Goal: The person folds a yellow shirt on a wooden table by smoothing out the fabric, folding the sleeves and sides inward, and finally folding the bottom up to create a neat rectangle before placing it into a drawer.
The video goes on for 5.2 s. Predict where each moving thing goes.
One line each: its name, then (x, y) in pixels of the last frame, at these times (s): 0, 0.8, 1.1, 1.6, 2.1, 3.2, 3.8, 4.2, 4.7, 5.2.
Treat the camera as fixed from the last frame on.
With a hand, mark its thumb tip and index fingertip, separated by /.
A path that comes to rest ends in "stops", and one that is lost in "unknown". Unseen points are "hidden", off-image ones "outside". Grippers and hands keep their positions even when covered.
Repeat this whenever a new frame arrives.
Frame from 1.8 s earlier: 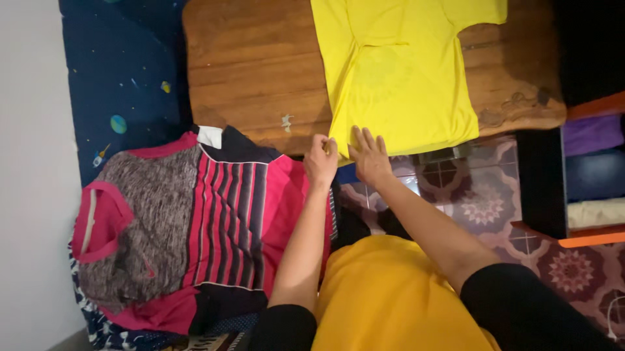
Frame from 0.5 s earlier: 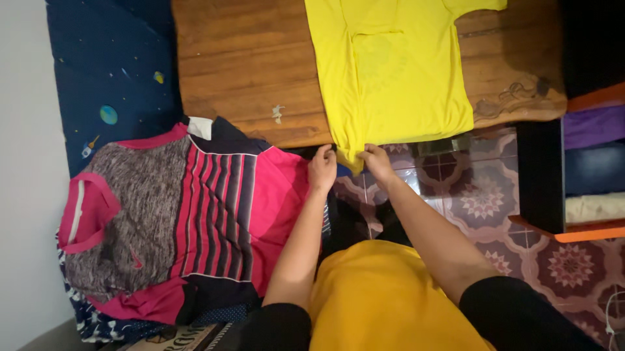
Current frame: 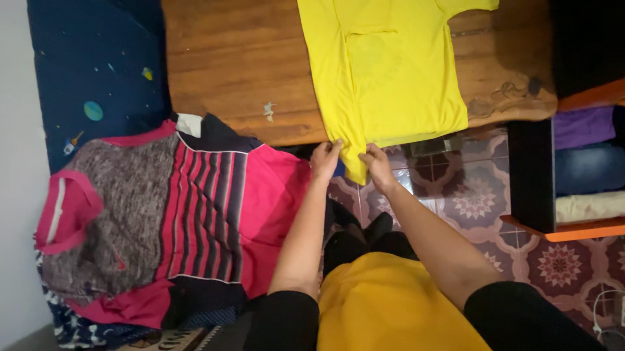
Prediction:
yellow T-shirt: (387, 45) (386, 54) (389, 50) (391, 44) (386, 44) (382, 53) (387, 58) (384, 56) (392, 53) (397, 22)
left hand: (339, 141)/(335, 149) (339, 160)/(330, 152) (335, 158)/(326, 145) (326, 148)/(327, 142) (328, 148)/(325, 141) (331, 152)/(332, 154) (334, 159)/(330, 154) (325, 157)/(324, 148) (327, 141)/(331, 123) (333, 104)/(334, 88)
right hand: (361, 154)/(358, 152) (357, 170)/(363, 155) (350, 168)/(349, 167) (364, 165)/(352, 155) (363, 162)/(369, 153) (369, 140)/(371, 133) (358, 172)/(360, 167) (367, 159)/(368, 149) (369, 143)/(360, 125) (367, 108)/(364, 86)

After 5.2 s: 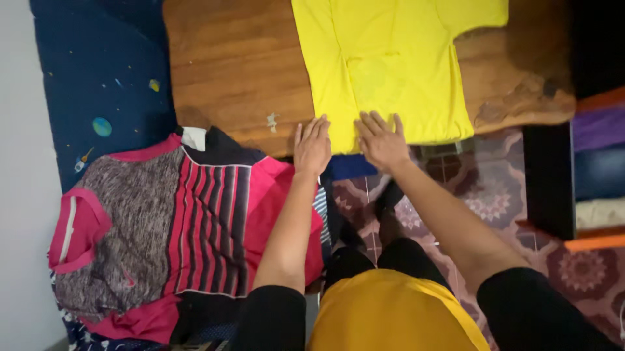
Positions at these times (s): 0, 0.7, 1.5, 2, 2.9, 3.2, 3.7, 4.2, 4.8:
yellow T-shirt: (386, 59) (374, 70) (374, 70) (374, 70) (374, 79) (365, 73) (370, 81) (381, 78) (370, 86)
left hand: (327, 138)/(327, 122) (348, 91)/(336, 70) (318, 25)/outside (320, 24)/(311, 0) (355, 20)/outside (436, 50)/(442, 29) (469, 45)/(469, 28) (496, 27)/(490, 19) (395, 45)/(397, 39)
right hand: (361, 142)/(357, 121) (374, 88)/(371, 63) (377, 29)/(383, 1) (334, 27)/(336, 1) (464, 61)/(469, 35) (486, 50)/(485, 35) (485, 42)/(484, 30) (501, 11)/(472, 27) (430, 12)/outside

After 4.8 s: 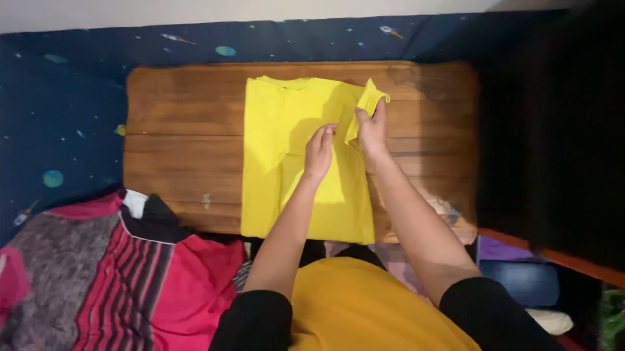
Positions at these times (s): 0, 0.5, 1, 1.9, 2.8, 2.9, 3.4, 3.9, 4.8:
yellow T-shirt: (305, 158) (281, 145) (273, 147) (266, 143) (263, 132) (263, 132) (263, 132) (264, 142) (266, 126)
left hand: (330, 128)/(335, 123) (268, 107)/(279, 105) (259, 103)/(259, 108) (235, 94)/(235, 94) (249, 116)/(246, 95) (249, 116)/(245, 96) (256, 118)/(256, 99) (258, 115)/(255, 94) (263, 110)/(268, 93)
right hand: (360, 107)/(366, 93) (276, 117)/(279, 93) (325, 89)/(328, 73) (325, 77)/(330, 75) (295, 122)/(303, 97) (306, 124)/(318, 104) (305, 118)/(317, 98) (301, 113)/(310, 94) (309, 118)/(320, 98)

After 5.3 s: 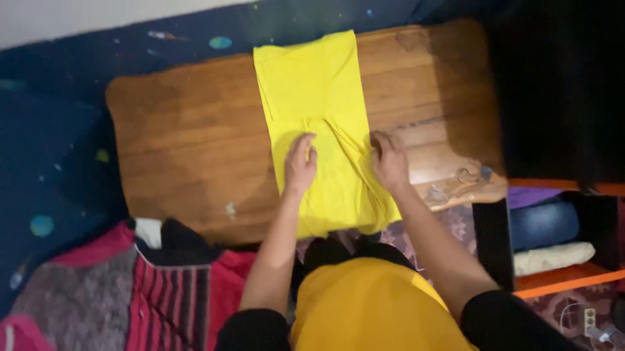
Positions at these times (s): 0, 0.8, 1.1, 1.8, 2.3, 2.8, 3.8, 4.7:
yellow T-shirt: (320, 132) (317, 172) (327, 167) (312, 152) (314, 143) (322, 139) (303, 139) (294, 154)
left hand: (312, 148)/(313, 135) (347, 225)/(348, 221) (346, 221)/(351, 219) (339, 229)/(340, 225) (336, 237)/(336, 230) (336, 240)/(336, 233) (314, 242)/(312, 237) (310, 207)/(306, 206)
right hand: (375, 148)/(377, 132) (371, 230)/(373, 219) (353, 236)/(359, 226) (357, 251)/(356, 246) (362, 230)/(356, 230) (367, 236)/(363, 224) (356, 228)/(360, 217) (353, 226)/(349, 212)

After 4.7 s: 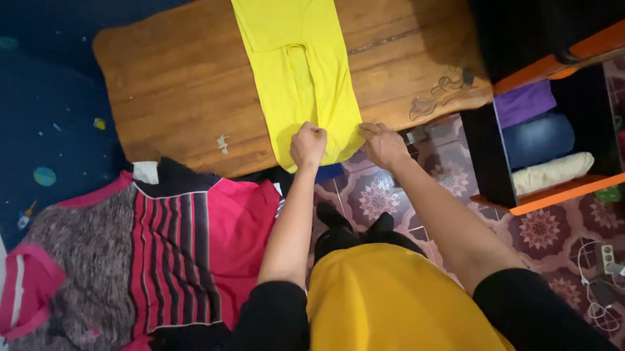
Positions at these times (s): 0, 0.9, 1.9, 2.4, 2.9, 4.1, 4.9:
yellow T-shirt: (303, 60) (306, 66) (314, 70) (308, 66) (305, 66) (301, 59) (296, 72)
left hand: (320, 130)/(316, 130) (319, 108)/(313, 110) (292, 82)/(286, 77) (254, 54)/(256, 50) (257, 57)/(258, 56) (240, 48)/(243, 38) outside
right hand: (367, 144)/(361, 130) (367, 113)/(356, 103) (366, 90)/(357, 79) (357, 66)/(347, 47) (360, 67)/(345, 47) (344, 51)/(337, 29) outside

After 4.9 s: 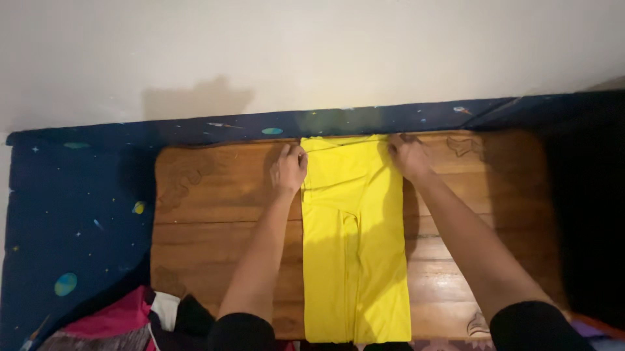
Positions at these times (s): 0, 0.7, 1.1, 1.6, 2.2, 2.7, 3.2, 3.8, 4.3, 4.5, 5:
yellow T-shirt: (353, 228) (356, 227) (356, 227) (356, 227) (356, 227) (356, 227) (356, 227) (356, 227) (369, 259) (372, 270) (364, 311)
left hand: (305, 154)/(302, 153) (328, 183)/(331, 170) (316, 189)/(316, 167) (320, 175)/(316, 153) (345, 226)/(340, 228) (346, 261)/(345, 239) (367, 313)/(364, 294) outside/(359, 348) outside outside outside
right hand: (391, 147)/(390, 137) (366, 178)/(363, 162) (385, 171)/(391, 147) (394, 173)/(399, 148) (360, 227)/(364, 225) (374, 252)/(379, 228) (390, 306)/(380, 285) outside/(416, 339) outside/(425, 350) outside outside

